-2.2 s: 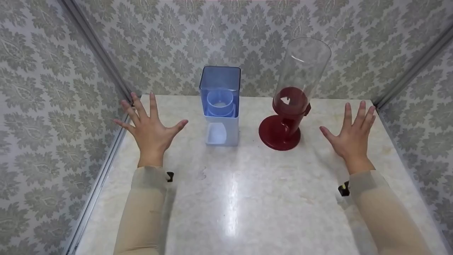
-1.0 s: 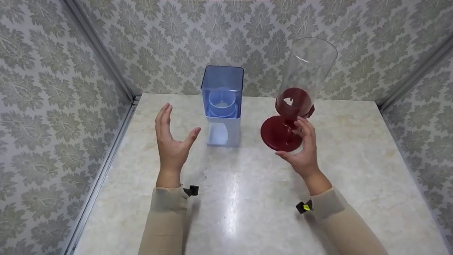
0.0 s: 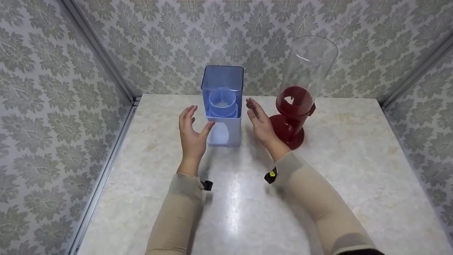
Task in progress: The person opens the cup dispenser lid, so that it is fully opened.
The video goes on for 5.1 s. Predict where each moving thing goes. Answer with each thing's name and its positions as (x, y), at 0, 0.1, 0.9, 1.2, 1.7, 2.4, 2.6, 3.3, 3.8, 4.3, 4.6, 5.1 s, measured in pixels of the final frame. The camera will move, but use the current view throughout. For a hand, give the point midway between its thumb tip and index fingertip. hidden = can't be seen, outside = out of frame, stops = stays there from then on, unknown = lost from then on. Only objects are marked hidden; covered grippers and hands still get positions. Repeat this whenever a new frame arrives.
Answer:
light blue square dispenser base: (224, 122) (224, 122) (223, 122) (223, 123) (222, 127) (220, 128) (220, 128) (221, 127) (221, 128) (221, 129) (222, 132) (224, 134)
translucent blue square lid: (223, 89) (223, 89) (222, 90) (222, 91) (221, 96) (218, 98) (218, 98) (218, 99) (219, 98) (219, 99) (220, 101) (220, 104)
left hand: (202, 113) (205, 113) (203, 113) (202, 111) (199, 107) (200, 108) (197, 105) (207, 120) (211, 121) (205, 120) (204, 122) (203, 117)
right hand: (245, 104) (242, 102) (238, 103) (237, 107) (233, 119) (226, 127) (231, 123) (233, 96) (232, 98) (235, 104) (236, 112) (231, 124)

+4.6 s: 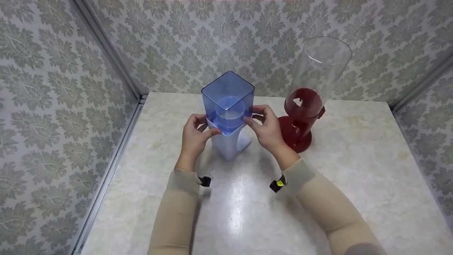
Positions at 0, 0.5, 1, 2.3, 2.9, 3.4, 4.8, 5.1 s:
light blue square dispenser base: (229, 132) (231, 135) (228, 140) stops
translucent blue square lid: (228, 101) (227, 104) (223, 109) (226, 111) (226, 111) (226, 111) (239, 93) (241, 82)
left hand: (211, 122) (210, 117) (215, 126) (218, 127) (218, 129) stops
right hand: (243, 112) (239, 125) (232, 133) (231, 101) (231, 103) (231, 103) (247, 86) (252, 77)

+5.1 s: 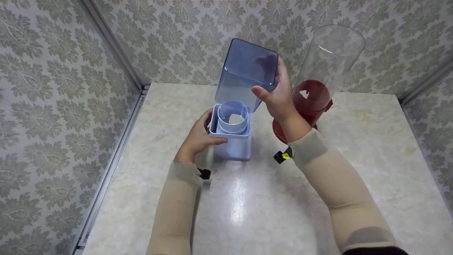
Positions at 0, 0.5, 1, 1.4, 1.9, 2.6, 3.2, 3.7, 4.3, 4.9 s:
translucent blue square lid: (247, 74) (246, 63) (241, 74) (239, 84) (238, 93) stops
left hand: (220, 123) (219, 123) (220, 124) (219, 124) (219, 125) (218, 126) (217, 126) (215, 121) (213, 119) (261, 124)
right hand: (258, 68) (254, 59) (246, 70) (246, 82) (242, 94) (245, 94) (247, 97) (251, 100) (277, 115) (312, 121)

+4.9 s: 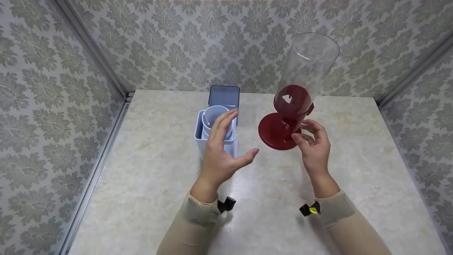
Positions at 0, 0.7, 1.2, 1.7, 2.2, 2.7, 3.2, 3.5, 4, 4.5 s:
red round dispenser base: (286, 120) (286, 120) (292, 118) (291, 120) (291, 124) (291, 126) stops
clear cylindrical lid: (306, 70) (306, 70) (306, 70) (307, 73) (307, 77) stops
left hand: (245, 129) (279, 113) (278, 104) (277, 106) (277, 112) (281, 116) (281, 116) (278, 118) (275, 119) (279, 123)
right hand: (295, 125) (314, 102) (307, 97) (306, 102) (307, 111) (301, 122) (302, 127) (299, 129) (303, 125) (305, 105)

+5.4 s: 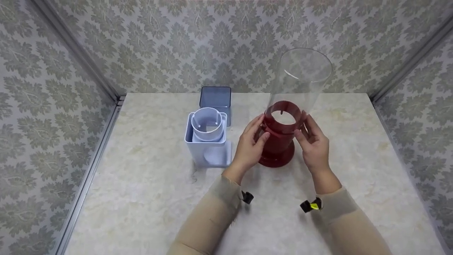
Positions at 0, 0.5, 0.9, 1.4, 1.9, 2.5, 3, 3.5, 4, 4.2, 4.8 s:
red round dispenser base: (280, 135) (280, 135) (280, 135) (279, 138) stops
clear cylindrical lid: (298, 86) (298, 88) (298, 88) (299, 91) (303, 97) (303, 98) (303, 97) (304, 96) (305, 95) (306, 93) (307, 90)
left hand: (263, 122) (267, 125) (268, 131) (261, 127) stops
right hand: (295, 120) (297, 118) (291, 107) (289, 115) (292, 120) (294, 102) (294, 103) (295, 104) (297, 101) stops

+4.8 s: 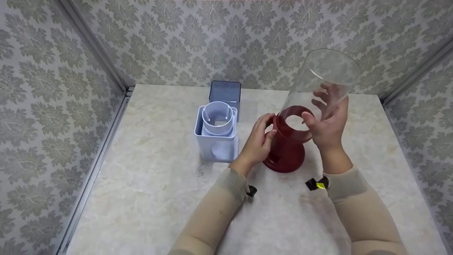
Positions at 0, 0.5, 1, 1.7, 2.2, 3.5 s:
clear cylindrical lid: (321, 88) (338, 72) (339, 49) (307, 74) (290, 88) (288, 93)
right hand: (312, 97) (332, 82) (331, 58) (301, 76) (287, 88) (296, 93)

